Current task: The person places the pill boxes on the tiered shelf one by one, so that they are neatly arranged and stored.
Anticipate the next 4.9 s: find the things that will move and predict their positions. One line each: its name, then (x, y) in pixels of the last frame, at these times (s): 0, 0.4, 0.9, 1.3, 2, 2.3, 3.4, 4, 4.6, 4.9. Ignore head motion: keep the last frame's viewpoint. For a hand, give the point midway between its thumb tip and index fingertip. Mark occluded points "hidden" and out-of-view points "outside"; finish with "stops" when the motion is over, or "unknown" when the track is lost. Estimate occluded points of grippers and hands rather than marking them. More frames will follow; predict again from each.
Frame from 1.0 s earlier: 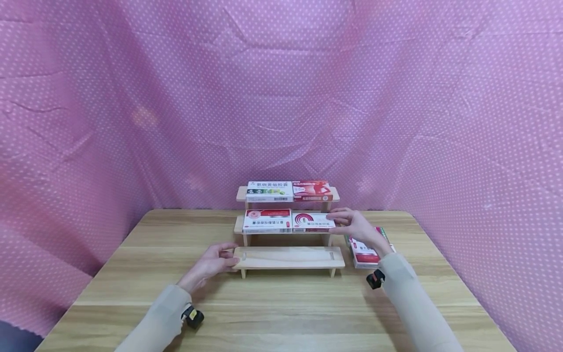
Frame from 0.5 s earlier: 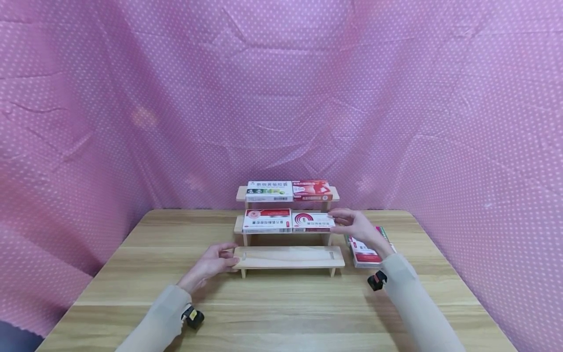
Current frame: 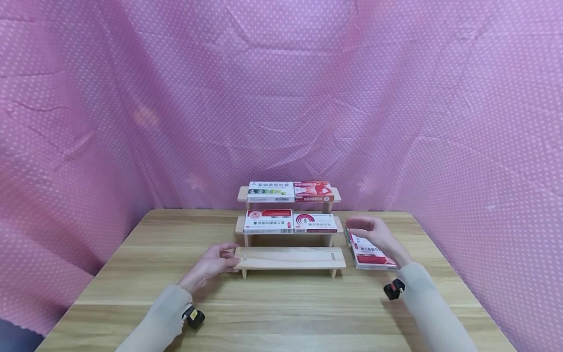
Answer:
white and red pill box with pink circle: (373, 257) (373, 257) (373, 257) (376, 256) (375, 260) (374, 261) (367, 256) (341, 258) (317, 256) (306, 256)
right hand: (345, 225) (362, 231) (375, 242) (379, 251) (381, 263) (380, 265) (379, 259) (354, 260) (329, 258) (317, 258)

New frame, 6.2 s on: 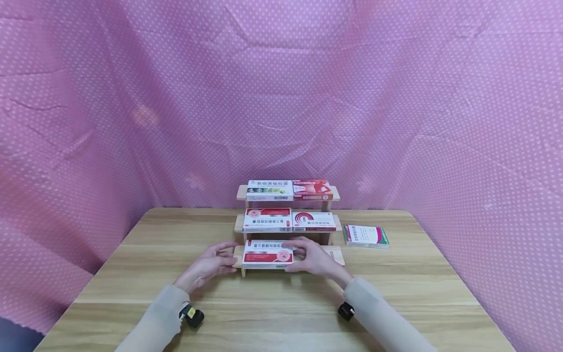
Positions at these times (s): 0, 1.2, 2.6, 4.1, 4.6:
right hand: (279, 255) (282, 253) (346, 238) (367, 235) (367, 241)

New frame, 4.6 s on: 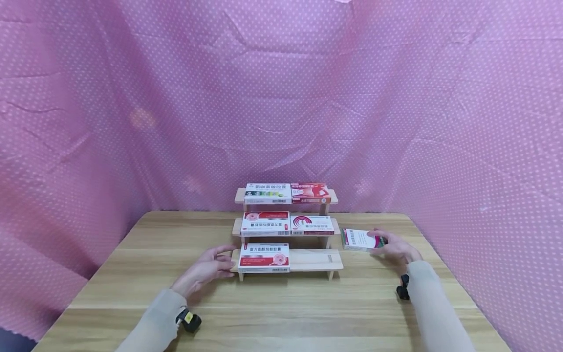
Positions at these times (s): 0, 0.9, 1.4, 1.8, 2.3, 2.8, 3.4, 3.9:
white, magenta and green pill box: (364, 241) (367, 249) (367, 249) (357, 254) (343, 255) (327, 255) (317, 255) hidden
right hand: (366, 244) (371, 251) (373, 253) (367, 257) (354, 258) (337, 257) (326, 258) unknown

